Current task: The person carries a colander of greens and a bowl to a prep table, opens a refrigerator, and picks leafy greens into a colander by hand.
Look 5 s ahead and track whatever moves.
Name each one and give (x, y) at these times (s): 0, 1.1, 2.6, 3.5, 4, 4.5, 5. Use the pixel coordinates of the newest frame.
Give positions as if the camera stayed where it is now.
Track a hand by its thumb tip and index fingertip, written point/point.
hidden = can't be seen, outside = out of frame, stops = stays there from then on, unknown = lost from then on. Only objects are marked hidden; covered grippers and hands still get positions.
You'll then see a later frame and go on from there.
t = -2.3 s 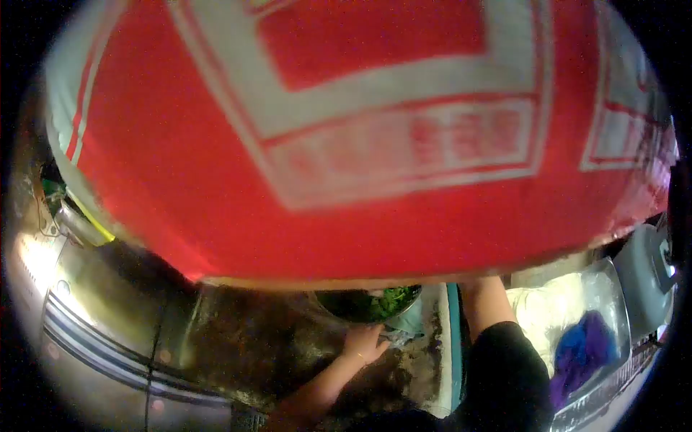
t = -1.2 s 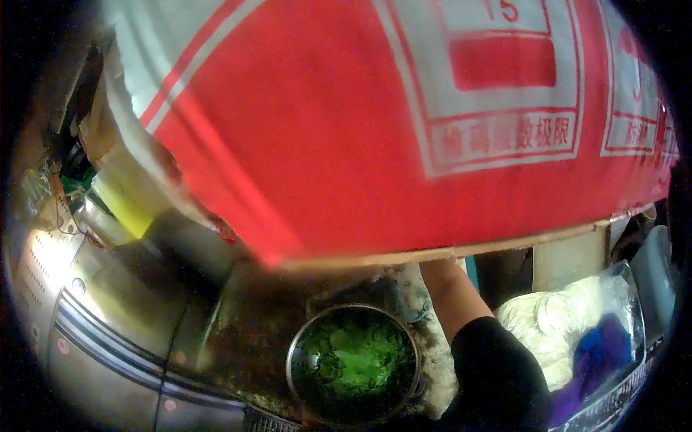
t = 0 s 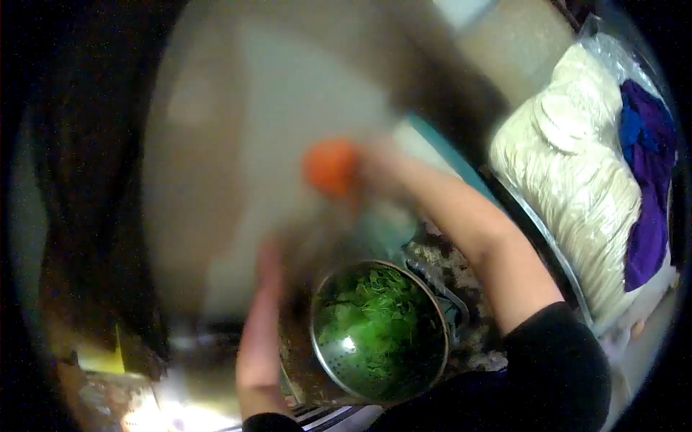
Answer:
steel colander of leafy greens: (378, 329) (378, 329) (290, 370) (298, 369) stops
paper bowl, white inside and orange outside: (332, 167) (376, 161) (388, 175) stops
metal tray covered with green cloth: (381, 235) (381, 235) (387, 316) (426, 313) stops
blue towel: (633, 132) (633, 132) (633, 132) (633, 132) (645, 120) hidden (629, 68)
purple towel: (650, 189) (650, 189) (650, 189) (659, 216) (639, 214) hidden (650, 170)
left hand: (270, 239)/(263, 235) (321, 214)/(316, 209) (314, 388)/(327, 380) (400, 372)/(403, 355) (665, 157)/(652, 128) unknown
right hand: (351, 147)/(363, 136) (393, 152)/(401, 135) (460, 370)/(456, 363) (650, 290)/(654, 278) unknown

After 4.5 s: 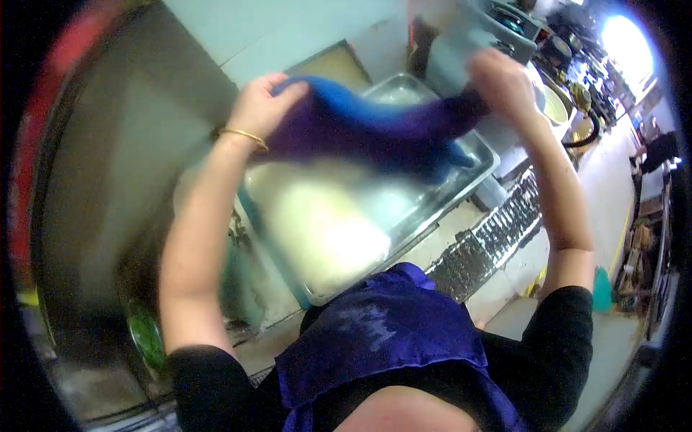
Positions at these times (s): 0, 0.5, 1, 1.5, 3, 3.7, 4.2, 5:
blue towel: (362, 113) (280, 127) (310, 158) (284, 188) (301, 152) stops
purple towel: (362, 135) (327, 183) (350, 234) (350, 234) (314, 205) (336, 220) (312, 229) (319, 212)
left hand: (304, 85)/(302, 87) (266, 91)/(256, 95) (180, 208)/(177, 203) (193, 160)/(197, 164) (217, 193)/(190, 185) (296, 300)/(295, 292) (236, 324)/(231, 316) (174, 341)/(174, 337)
right hand: (472, 70)/(477, 69) (315, 162)/(306, 151) (438, 34)/(438, 39) (364, 200)/(366, 194) (417, 118)/(420, 104) (426, 220)/(422, 213) (321, 258)/(317, 249) (220, 197)/(222, 195)

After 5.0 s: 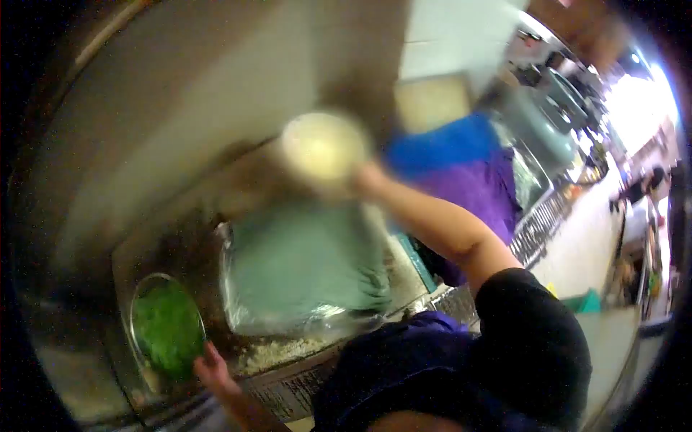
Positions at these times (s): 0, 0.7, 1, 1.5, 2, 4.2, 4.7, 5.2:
steel colander of leafy greens: (168, 329) (351, 177) (433, 168) (570, 220) (613, 237) hidden hidden hidden
paper bowl, white inside and orange outside: (324, 149) (518, 183) (550, 228) (588, 285) (596, 297) hidden hidden hidden
left hand: (199, 346)/(197, 340) (362, 276)/(357, 251) (412, 223)/(415, 227) (563, 211)/(557, 217) (605, 238)/(604, 239) unknown
right hand: (348, 166)/(344, 165) (516, 217)/(514, 198) (546, 255)/(540, 253) (574, 301)/(570, 298) (586, 311)/(585, 309) unknown

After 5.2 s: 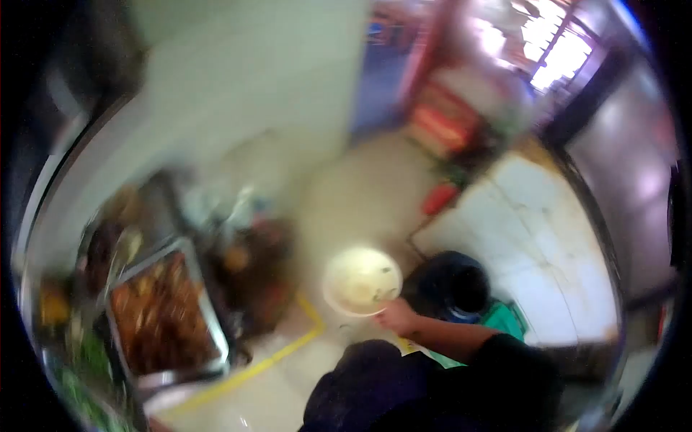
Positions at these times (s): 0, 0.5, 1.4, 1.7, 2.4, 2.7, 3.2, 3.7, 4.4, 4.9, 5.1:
steel colander of leafy greens: hidden outside (445, 417) (464, 413) (492, 421) (482, 427) (484, 427) (566, 395) (566, 379) (578, 372) (578, 372)
paper bowl, white inside and orange outside: hidden (283, 373) outside outside outside outside outside hidden hidden hidden hidden
stainless steel refrigerator door: hidden hidden hidden hidden hidden hidden hidden hidden hidden (652, 179) (588, 120)

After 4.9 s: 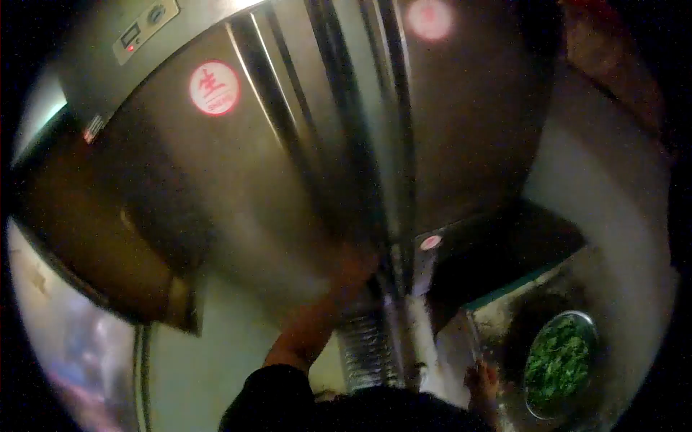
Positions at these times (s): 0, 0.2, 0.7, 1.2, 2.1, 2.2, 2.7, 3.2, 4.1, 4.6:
steel colander of leafy greens: (560, 365) (560, 365) (560, 365) (560, 365) (560, 365) (560, 365) (560, 365) (560, 365) (568, 378) hidden
stainless steel refrigerator door: (249, 173) (152, 308) (118, 326) (125, 305) (125, 305) (125, 305) (125, 305) (163, 410) hidden hidden
pale blue plastic bag of vegetables: hidden hidden (200, 87) (200, 87) (177, 90) (175, 96) (145, 148) (145, 148) hidden hidden
left hand: (390, 250)/(380, 236) (354, 360)/(346, 347) (240, 408)/(231, 407) (233, 260)/(228, 249) (256, 338)/(264, 332) (274, 346)/(280, 345) (288, 341)/(297, 336) (371, 396)/(378, 386) (512, 286)/(506, 278) (604, 330)/(606, 318)
right hand: (482, 371)/(479, 366) (458, 304)/(456, 302) (342, 272)/(338, 267) (202, 119)/(194, 114) (191, 85)/(186, 70) (196, 88)/(189, 72) (194, 167)/(191, 132) (371, 391)/(366, 371) (541, 418)/(534, 420) outside

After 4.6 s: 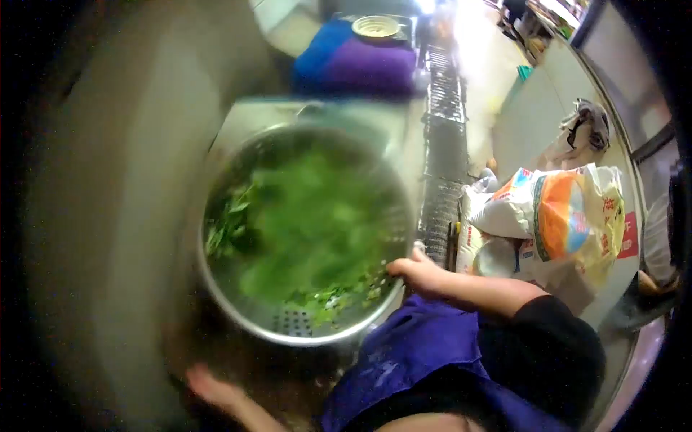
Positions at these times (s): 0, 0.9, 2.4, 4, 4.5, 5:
steel colander of leafy greens: (306, 234) (497, 58) hidden (428, 11) (430, 12) (443, 29)
paper bowl, white inside and orange outside: (375, 28) (383, 30) hidden (383, 0) outside outside
left hand: (200, 373)/(191, 370) (379, 34)/(384, 40) unknown
right hand: (388, 269)/(387, 261) (518, 94)/(517, 95) unknown

